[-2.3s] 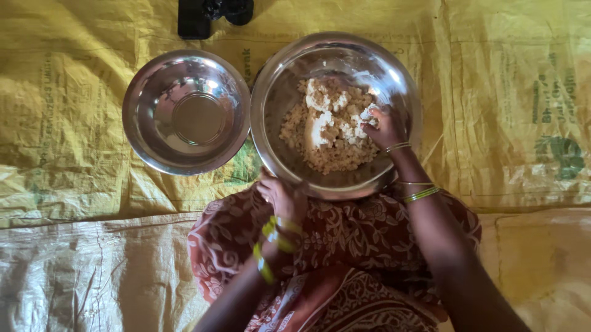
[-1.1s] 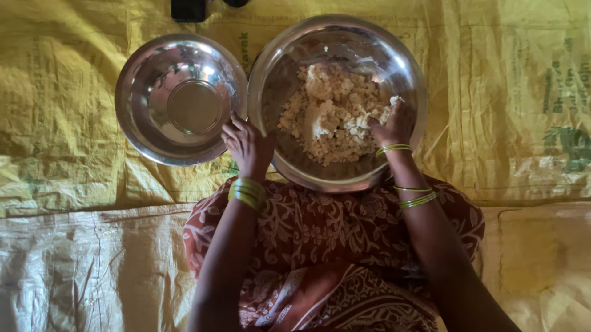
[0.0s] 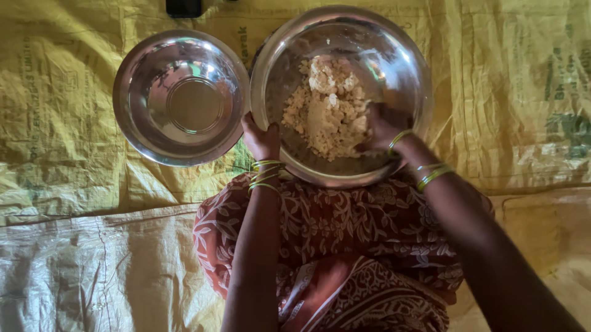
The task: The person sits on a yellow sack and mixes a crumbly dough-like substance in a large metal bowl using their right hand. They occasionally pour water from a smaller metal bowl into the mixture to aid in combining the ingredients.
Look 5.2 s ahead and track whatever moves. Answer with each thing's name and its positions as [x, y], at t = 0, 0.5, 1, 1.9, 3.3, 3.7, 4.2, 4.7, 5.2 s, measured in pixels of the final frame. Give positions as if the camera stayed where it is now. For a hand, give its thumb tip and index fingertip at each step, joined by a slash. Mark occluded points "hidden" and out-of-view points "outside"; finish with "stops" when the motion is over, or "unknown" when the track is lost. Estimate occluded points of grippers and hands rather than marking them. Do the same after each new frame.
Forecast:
left hand: [272, 125]/[253, 111] [273, 131]/[246, 100] [273, 130]/[246, 102] [272, 129]/[245, 101] [274, 131]/[248, 103] [273, 134]/[249, 108] stops
right hand: [358, 150]/[374, 101] [351, 148]/[362, 125] [370, 114]/[378, 90] [351, 101]/[354, 93] [361, 94]/[368, 82] [325, 91]/[331, 62] [314, 150]/[308, 108] [311, 136]/[305, 101] [317, 130]/[311, 93]

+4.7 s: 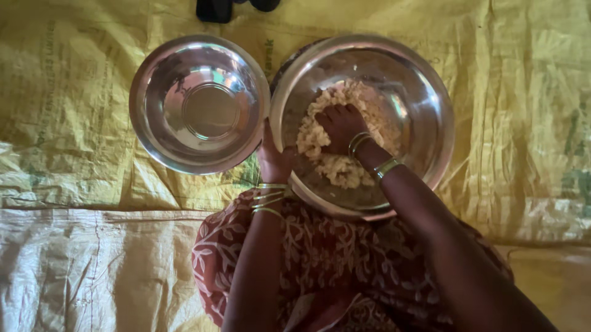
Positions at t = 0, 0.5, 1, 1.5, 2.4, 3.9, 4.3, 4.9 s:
left hand: [287, 147]/[264, 119] [287, 140]/[262, 116] [293, 142]/[266, 117] [262, 131]/[236, 153] [398, 186]/[415, 182] [390, 184]/[433, 193] [424, 214]/[423, 195] [405, 210]/[406, 203]
right hand: [322, 153]/[321, 118] [329, 149]/[328, 112] [349, 171]/[344, 148] [379, 100]/[390, 103] [383, 128]/[400, 116] [441, 113]/[427, 100] [435, 96]/[418, 103] [384, 117]/[393, 117]

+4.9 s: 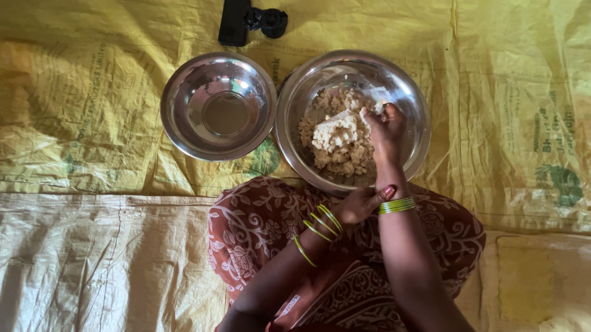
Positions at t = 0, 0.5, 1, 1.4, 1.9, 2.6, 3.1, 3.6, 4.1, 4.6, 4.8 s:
small steel bowl: [219, 106] [219, 106] [215, 105] [138, 33] [391, 23] [405, 113] [330, 94] [161, 24] [271, 26] [406, 157] [224, 25]
left hand: [388, 193]/[391, 194] [211, 155]/[218, 169] [209, 145]/[206, 148] [95, 56]/[78, 32] [320, 55]/[337, 13] [282, 50]/outside [248, 69]/[270, 2] [186, 45]/outside [212, 92]/[247, 42] [281, 160]/[290, 122] [224, 118]/[238, 91]
right hand: [365, 112]/[373, 112] [358, 148]/[370, 133] [353, 158]/[361, 142] [351, 156]/[360, 143] [328, 159]/[335, 128] [357, 170]/[343, 142] [354, 167]/[342, 141] [346, 158]/[363, 131] [344, 159]/[355, 131] stops

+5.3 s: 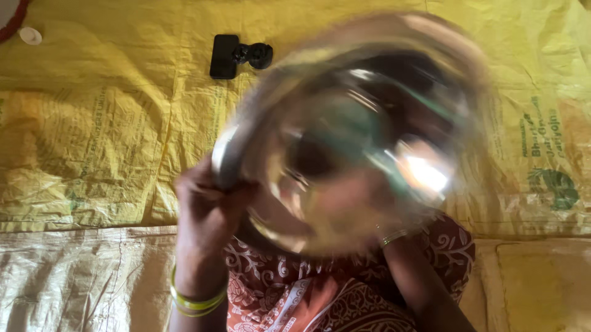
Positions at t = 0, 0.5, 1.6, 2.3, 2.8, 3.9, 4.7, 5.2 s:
small steel bowl: [351, 136] [338, 158] [148, 120] [160, 125] [251, 132] [251, 152] [338, 183] [120, 124]
left hand: [250, 183]/[253, 167] [248, 194]/[255, 179] [204, 190]/[211, 167] [206, 181]/[208, 155] [212, 188]/[211, 168] [214, 209]/[220, 190] [235, 221]/[235, 189] [155, 185]/[166, 138]

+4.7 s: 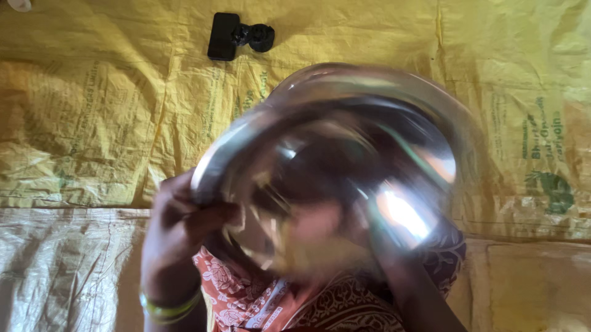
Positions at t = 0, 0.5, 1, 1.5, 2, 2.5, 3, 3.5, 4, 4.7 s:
small steel bowl: [332, 177] [106, 104] [285, 140] [366, 211] [195, 107] [240, 125] [355, 197] [235, 140] [180, 120] [191, 115]
left hand: [225, 211]/[226, 178] [143, 170]/[155, 121] [226, 178]/[231, 137] [279, 211]/[287, 182] [210, 172]/[211, 152] [203, 181]/[202, 159] [264, 213]/[269, 192] [215, 196]/[216, 175] [205, 185]/[210, 165] [197, 193]/[209, 158]

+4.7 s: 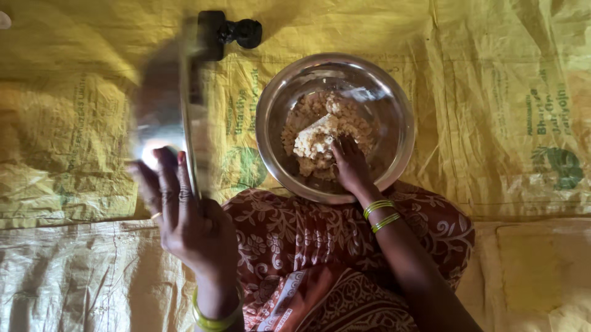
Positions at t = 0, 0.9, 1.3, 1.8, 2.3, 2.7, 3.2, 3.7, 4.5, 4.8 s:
small steel bowl: [174, 124] [150, 157] [324, 173] [325, 159] [156, 115] [330, 156] [189, 125] [205, 141] [207, 134] [207, 134]
crumbly pale dough: [325, 135] [325, 135] [325, 135] [325, 135] [325, 135] [325, 135] [325, 135] [312, 144] stops
left hand: [190, 205]/[198, 169] [160, 222]/[166, 187] [261, 229]/[264, 226] [268, 225]/[276, 217] [173, 194]/[186, 158] [241, 217]/[234, 224] [165, 160]/[165, 165] [225, 161]/[228, 163] [370, 218]/[364, 205] [362, 205]/[358, 196]
right hand: [337, 164]/[333, 140] [337, 168]/[333, 141] [339, 167]/[334, 142] [338, 171]/[331, 146] [334, 165]/[329, 143] [334, 168]/[329, 144] [329, 165]/[328, 142] [327, 111]/[329, 107] [313, 112]/[318, 96] [311, 114]/[317, 98]

